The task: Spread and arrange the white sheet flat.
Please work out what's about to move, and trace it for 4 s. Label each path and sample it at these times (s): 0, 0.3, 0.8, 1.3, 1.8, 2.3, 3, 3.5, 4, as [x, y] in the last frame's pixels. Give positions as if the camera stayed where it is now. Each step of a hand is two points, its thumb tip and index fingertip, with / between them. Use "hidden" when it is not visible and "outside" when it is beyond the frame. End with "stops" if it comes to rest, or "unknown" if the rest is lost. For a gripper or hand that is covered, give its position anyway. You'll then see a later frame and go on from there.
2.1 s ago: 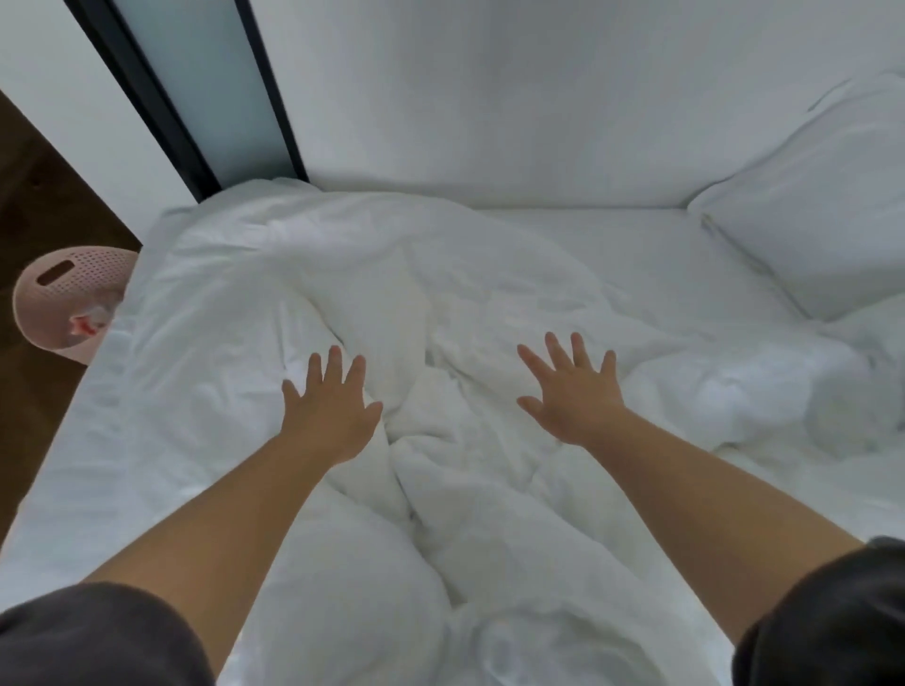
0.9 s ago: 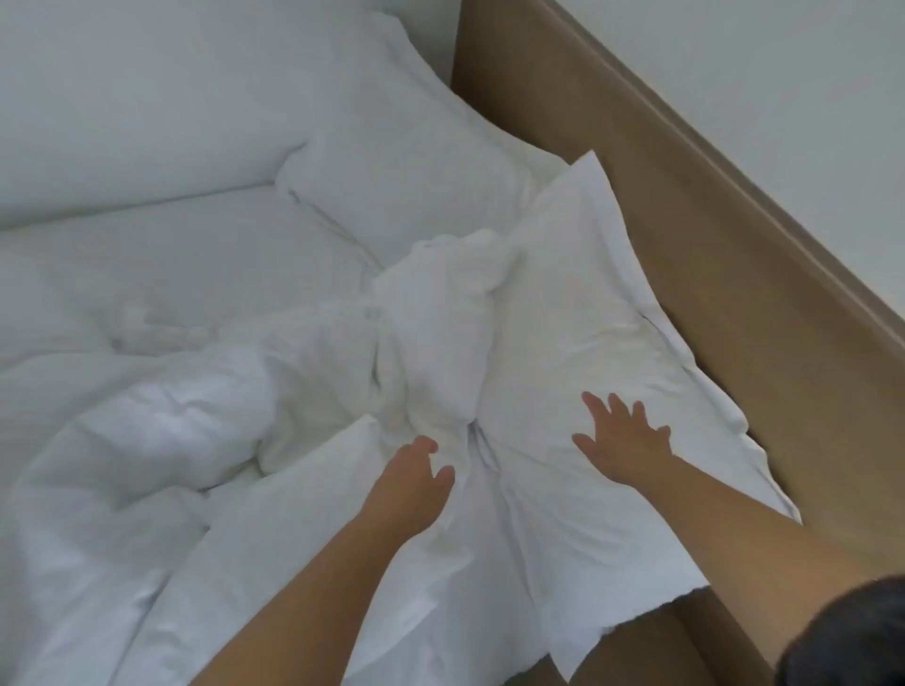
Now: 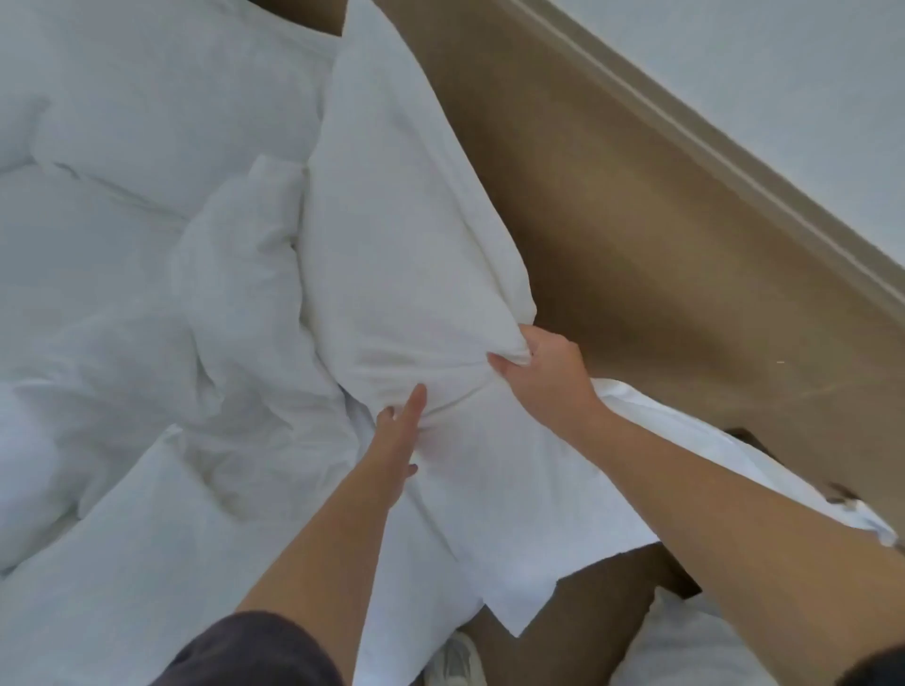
white pillow: [467, 368] [515, 510] outside outside outside outside stops
white pillow: [177, 99] [177, 99] [177, 99] [177, 99] [177, 99] [177, 99] [177, 99] [177, 99] [276, 159]
left hand: [427, 373]/[401, 399] [382, 473]/[373, 483] outside outside outside outside [337, 370]/[293, 314] [321, 347]/[273, 307] [320, 340]/[267, 297]
right hand: [494, 353]/[498, 349] [558, 485]/[573, 475] outside outside outside outside [386, 356]/[409, 309] [352, 232]/[372, 161] [354, 196]/[360, 190]

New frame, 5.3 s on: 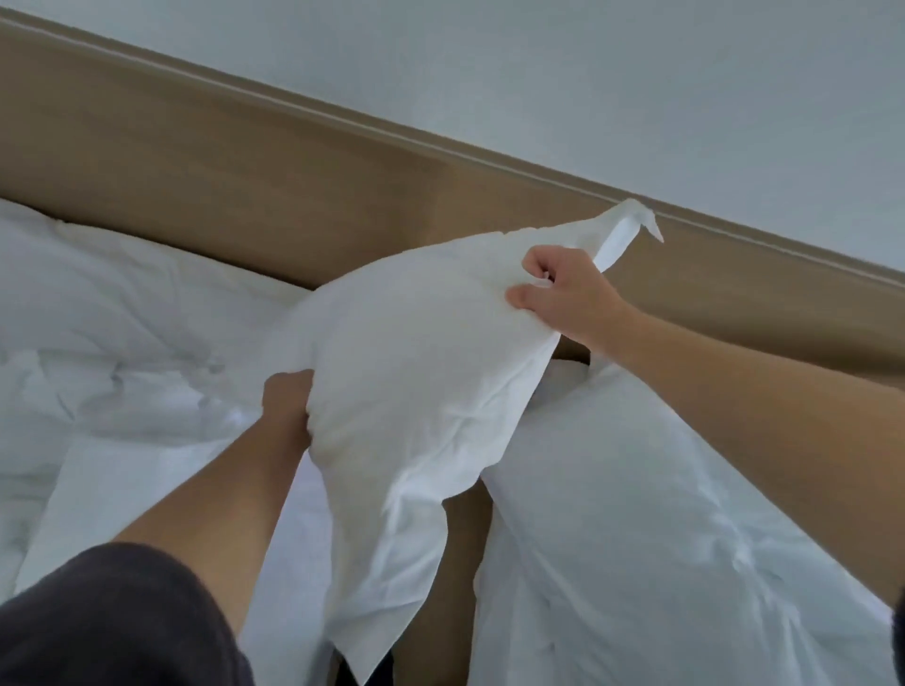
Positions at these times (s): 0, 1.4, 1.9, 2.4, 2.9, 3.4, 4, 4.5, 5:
white pillow: [431, 368] outside outside hidden hidden hidden hidden hidden hidden
white duvet sheet: [92, 453] [92, 453] [92, 453] [92, 453] [74, 596] [119, 449] [143, 416] [87, 383] [87, 383]
left hand: [317, 372]/[318, 381] [647, 552]/[621, 483] [218, 527]/[190, 491] [165, 485]/[69, 474] [160, 474]/[160, 475] [257, 312]/[251, 304] [281, 364]/[263, 357] [295, 373]/[274, 353] [177, 348]/[156, 340]
right hand: [511, 297]/[549, 280] [746, 613]/[760, 553] [317, 497]/[323, 447] [195, 437]/[230, 405] [180, 393]/[189, 394] [174, 244]/[174, 225] [318, 301]/[324, 306] [310, 318]/[321, 302] [237, 299]/[254, 292]

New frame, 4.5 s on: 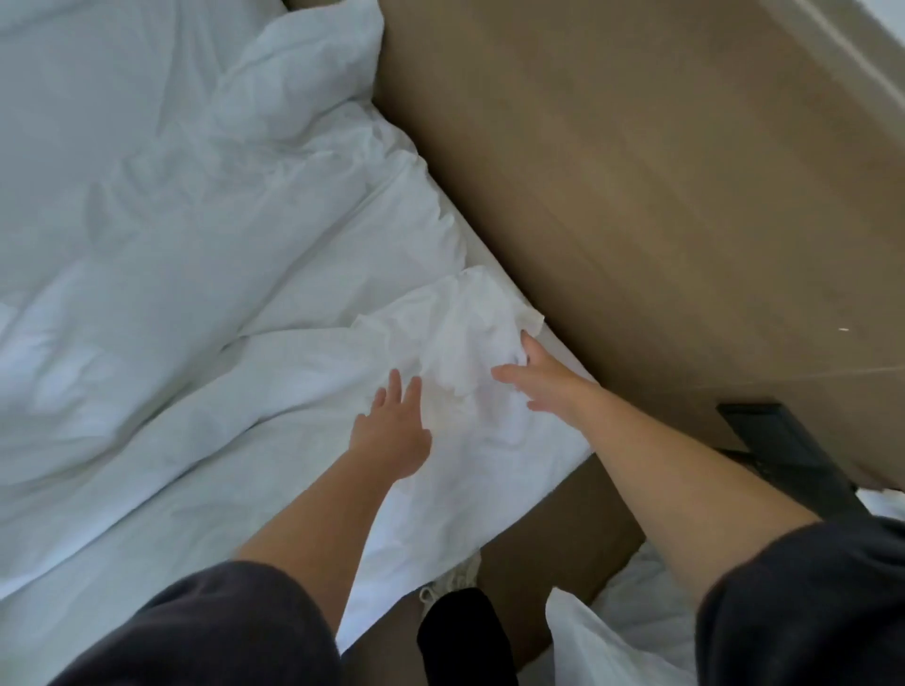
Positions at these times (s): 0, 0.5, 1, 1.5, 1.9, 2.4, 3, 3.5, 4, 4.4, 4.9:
white duvet sheet: [226, 354] [226, 354] [226, 354] [206, 230] outside [166, 66] [130, 145] [156, 221] [177, 296] [233, 301] [230, 223]
left hand: [421, 423]/[413, 368] [303, 297]/[288, 265] [186, 192]/[181, 178] [156, 221]/[135, 212] outside [100, 44]/[56, 23] [190, 145]/[149, 134] [244, 253]/[197, 226] [274, 315]/[229, 297] [203, 221]/[196, 226] [233, 211]/[206, 211]
right hand: [487, 363]/[513, 331] [410, 277]/[437, 265] [303, 185]/[299, 137] [271, 132]/[278, 109] outside [229, 18]/outside [249, 99]/[256, 71] [297, 219]/[302, 183] [336, 263]/[344, 222] [362, 145]/[374, 138] [348, 149]/[367, 132]

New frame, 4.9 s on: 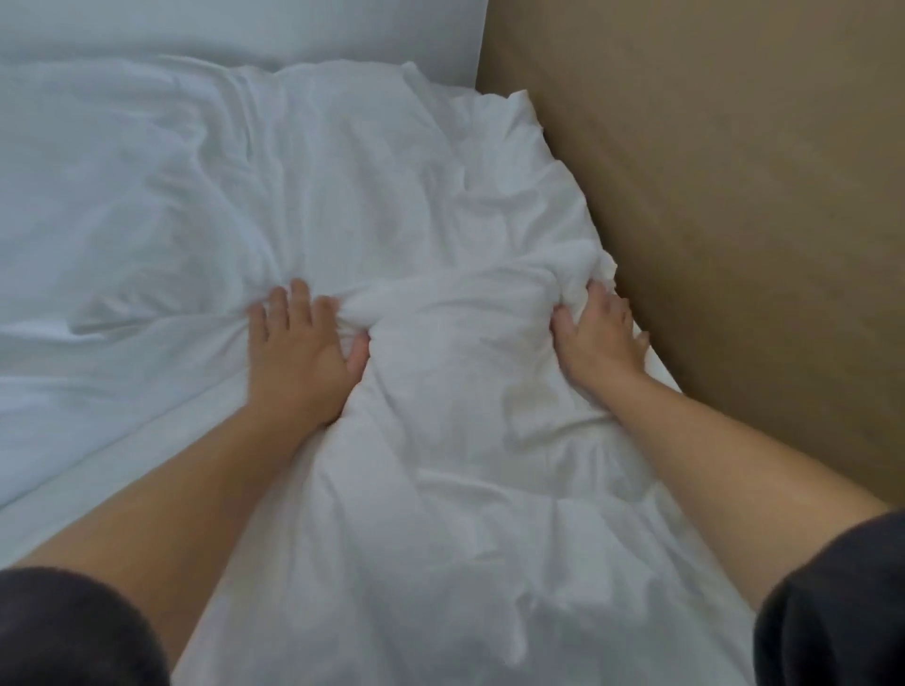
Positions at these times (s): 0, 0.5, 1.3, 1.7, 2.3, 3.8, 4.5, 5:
white duvet sheet: [368, 368] [375, 267] [409, 216] [408, 197] [374, 208] [235, 435] outside outside
left hand: [362, 336]/[318, 322] [335, 188]/[328, 203] [432, 98]/[401, 74] [393, 76]/[365, 50] [376, 156]/[340, 122] [295, 522]/[262, 440] outside unknown
right hand: [562, 303]/[589, 289] [539, 171]/[549, 177] [485, 167]/[509, 178] [479, 169]/[514, 145] [468, 113]/[489, 84] [478, 417]/[481, 360] outside/[545, 652] outside

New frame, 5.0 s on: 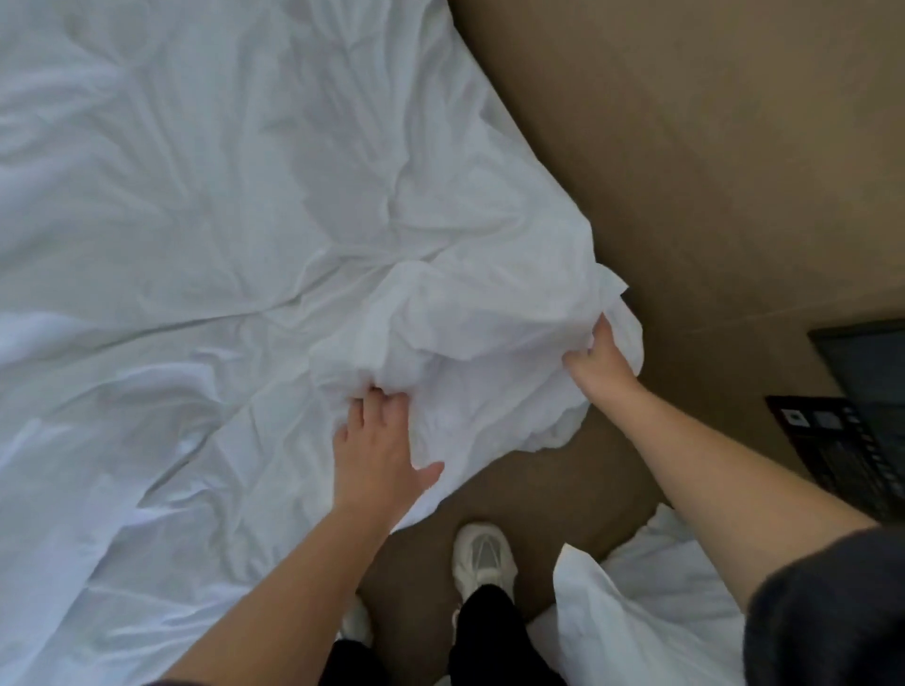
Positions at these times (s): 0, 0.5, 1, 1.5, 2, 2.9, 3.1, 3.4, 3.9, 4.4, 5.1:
white duvet sheet: [254, 283] [288, 306] [158, 321] [158, 321] [158, 321] outside outside outside outside outside outside
left hand: [439, 472]/[400, 410] [484, 437]/[503, 398] [213, 544]/[204, 466] outside outside outside outside unknown
right hand: [559, 339]/[587, 301] [640, 394]/[644, 378] [382, 458]/[408, 396] outside outside outside outside outside outside outside outside

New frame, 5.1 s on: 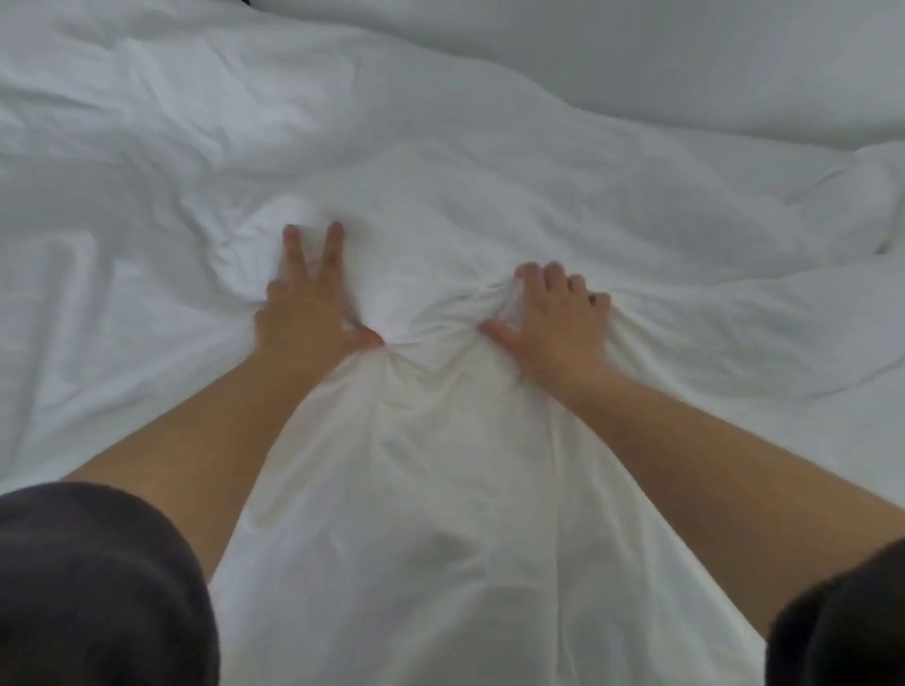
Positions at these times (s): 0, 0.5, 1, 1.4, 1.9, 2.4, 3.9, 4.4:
white duvet sheet: [452, 368] [466, 290] [509, 270] [532, 256] [598, 245] [686, 297] [635, 225] [515, 219]
left hand: [383, 337]/[334, 231] [357, 152]/[334, 129] [487, 221]/[465, 146] [498, 287]/[465, 171] [491, 283]/[458, 168] [583, 183]/[575, 151] [604, 158]/[586, 122] [461, 205]/[436, 172]
right hand: [482, 322]/[519, 272] [538, 146]/[565, 131] [500, 244]/[524, 208] [503, 254]/[527, 210] [651, 156]/[640, 158] [825, 260]/[786, 234] [602, 188]/[628, 163] [599, 193]/[630, 170]

